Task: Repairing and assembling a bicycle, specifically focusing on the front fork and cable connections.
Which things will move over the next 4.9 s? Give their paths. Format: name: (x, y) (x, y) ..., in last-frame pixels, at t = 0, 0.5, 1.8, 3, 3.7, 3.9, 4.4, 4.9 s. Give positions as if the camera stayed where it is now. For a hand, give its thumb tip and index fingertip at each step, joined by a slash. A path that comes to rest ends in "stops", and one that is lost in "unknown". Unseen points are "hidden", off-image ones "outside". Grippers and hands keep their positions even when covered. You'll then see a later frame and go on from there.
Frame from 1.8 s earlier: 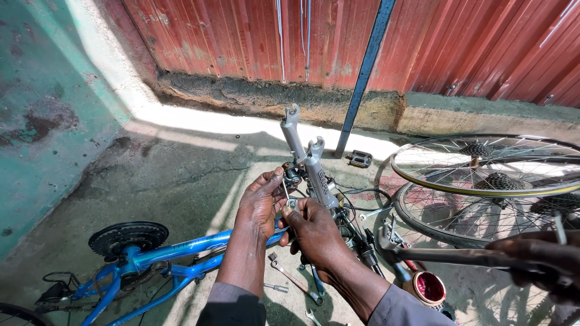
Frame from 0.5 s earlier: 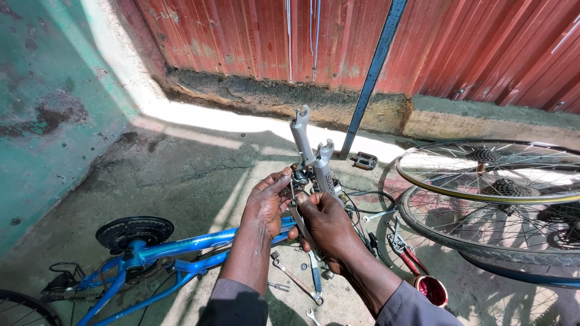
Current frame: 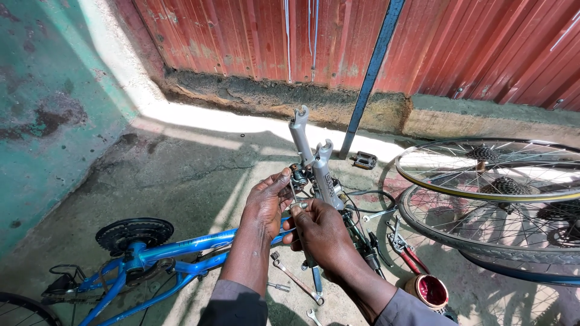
silver wrench: (303, 226) (303, 220) (301, 226) (309, 229) (306, 234) (303, 230) (295, 226) (293, 234)
right hand: (295, 207)/(292, 218) (290, 214)/(296, 213) (299, 205)/(297, 222) (309, 205)/(298, 207) (300, 204)/(293, 213) (303, 200)/(292, 211) (296, 206)/(288, 211) (297, 202)/(287, 206)

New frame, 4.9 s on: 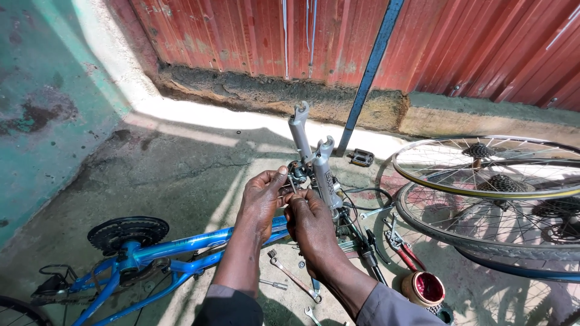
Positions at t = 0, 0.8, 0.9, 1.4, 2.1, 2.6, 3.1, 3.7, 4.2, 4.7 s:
silver wrench: (291, 231) (288, 243) (293, 214) hidden hidden hidden hidden hidden hidden hidden
left hand: (285, 171)/(289, 180) (291, 173)/(288, 183) (290, 174)/(290, 183) (287, 172)/(289, 179) (290, 174)/(289, 181) (293, 173)/(290, 180) (292, 173)/(290, 179) (301, 181)/(289, 169) (299, 178)/(285, 173) (297, 178)/(298, 170)
right hand: (295, 199)/(285, 203) (300, 191)/(293, 201) (299, 198)/(290, 207) (300, 190)/(295, 204) (295, 192)/(305, 206) (297, 192)/(293, 206) (295, 192)/(291, 206) (293, 311)/(307, 294) (296, 293)/(308, 281) (299, 287)/(311, 276)

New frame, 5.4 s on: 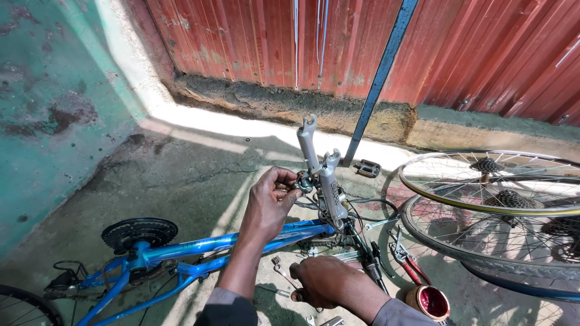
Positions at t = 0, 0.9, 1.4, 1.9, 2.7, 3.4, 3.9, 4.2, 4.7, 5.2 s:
left hand: (298, 195)/(295, 181) (301, 202)/(300, 196) (309, 202)/(312, 214) (310, 204)/(314, 213) (309, 201)/(314, 212) (307, 202)/(312, 212) (309, 202)/(313, 213) (312, 202)/(319, 215) (309, 201)/(316, 214) (312, 246)/(309, 247)
right hand: (296, 297)/(307, 285) (343, 234)/(347, 225) (342, 243)/(339, 226) (336, 243)/(339, 230) (336, 250)/(331, 232) (322, 249)/(326, 238) (320, 246)/(325, 237) (321, 248)/(325, 237) (322, 248)/(326, 236) (322, 252)/(323, 240)

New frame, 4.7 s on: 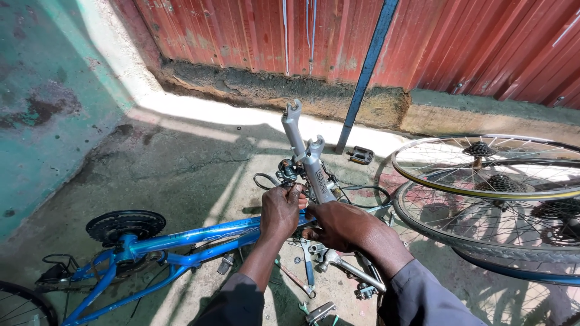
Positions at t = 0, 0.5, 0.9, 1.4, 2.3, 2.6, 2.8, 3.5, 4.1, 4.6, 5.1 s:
blue bicycle frame with silver fork: (214, 232) (207, 236) (210, 241) (210, 246) (206, 230) (212, 230) (211, 229) (219, 234) (223, 235) (224, 232) (220, 231)
left hand: (294, 186)/(302, 199) (299, 230)/(297, 232) (287, 252)/(281, 250) (171, 269)/(184, 267) (236, 235)/(230, 246) (232, 244)/(217, 251) (224, 240)/(211, 250) (208, 264)/(196, 261) (134, 280)/(127, 285) (136, 254)/(146, 263) (145, 249)/(144, 259)
right hand: (306, 233)/(311, 221) (306, 237)/(309, 224) (304, 242)/(309, 228) (331, 188)/(362, 179) (294, 150)/(306, 158) (300, 151)/(308, 154) (311, 148)/(314, 161) (324, 139)/(321, 155) (343, 151)/(338, 160) (322, 156)/(320, 168) (321, 141)/(324, 152)

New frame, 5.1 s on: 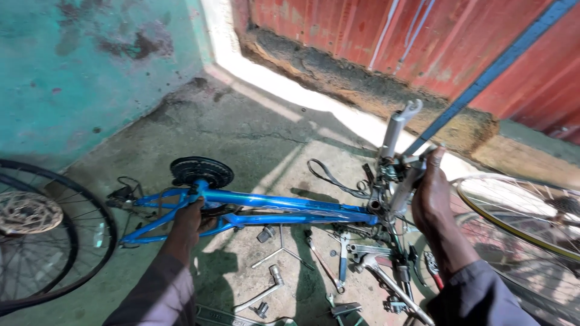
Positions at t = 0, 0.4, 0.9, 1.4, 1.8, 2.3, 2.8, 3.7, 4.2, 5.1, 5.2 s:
left hand: (204, 198)/(198, 207) (206, 193)/(205, 209) (194, 197)/(200, 206) (220, 208)/(183, 207) (199, 201)/(180, 215) (195, 205)/(203, 213) (218, 201)/(226, 206) (240, 230)/(246, 227) (204, 239)/(210, 253) (227, 229)/(235, 229) (217, 265)/(219, 267)
right hand: (443, 145)/(420, 157) (440, 141)/(421, 158) (443, 155)/(408, 173) (444, 157)/(413, 163) (448, 156)/(411, 165) (447, 155)/(412, 172) (442, 157)/(410, 174) (395, 209)/(433, 246) (323, 313)/(327, 285) (256, 262)/(253, 275) (258, 260)/(257, 279)

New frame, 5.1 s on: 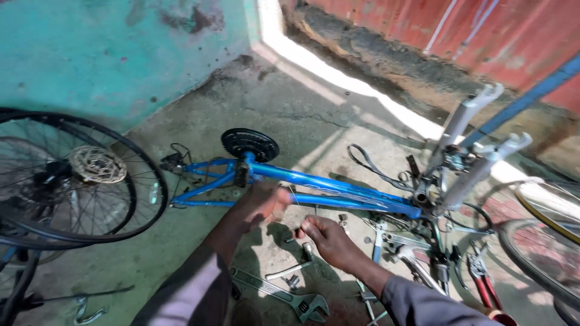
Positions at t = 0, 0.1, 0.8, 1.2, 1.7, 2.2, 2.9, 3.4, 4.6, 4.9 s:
black cable with lever: hidden hidden hidden hidden hidden (336, 209) (341, 228) (358, 196) (382, 173) (371, 157)
left hand: (275, 194)/(282, 195) (259, 230)/(260, 232) (250, 194)/(249, 193) (246, 196)/(249, 195) (241, 192)/(247, 192) (260, 199)/(259, 207) (359, 254)/(356, 284) (331, 162)/(354, 181) (389, 202)/(384, 186) (370, 169)/(383, 158)
right hand: (304, 224)/(299, 236) (304, 224)/(301, 242) (299, 230)/(306, 241) (305, 232)/(310, 239) (334, 240)/(330, 254) (326, 188)/(309, 180) (391, 162)/(387, 154) (382, 228)/(380, 244) (410, 156)/(391, 167) (381, 179)/(368, 188)

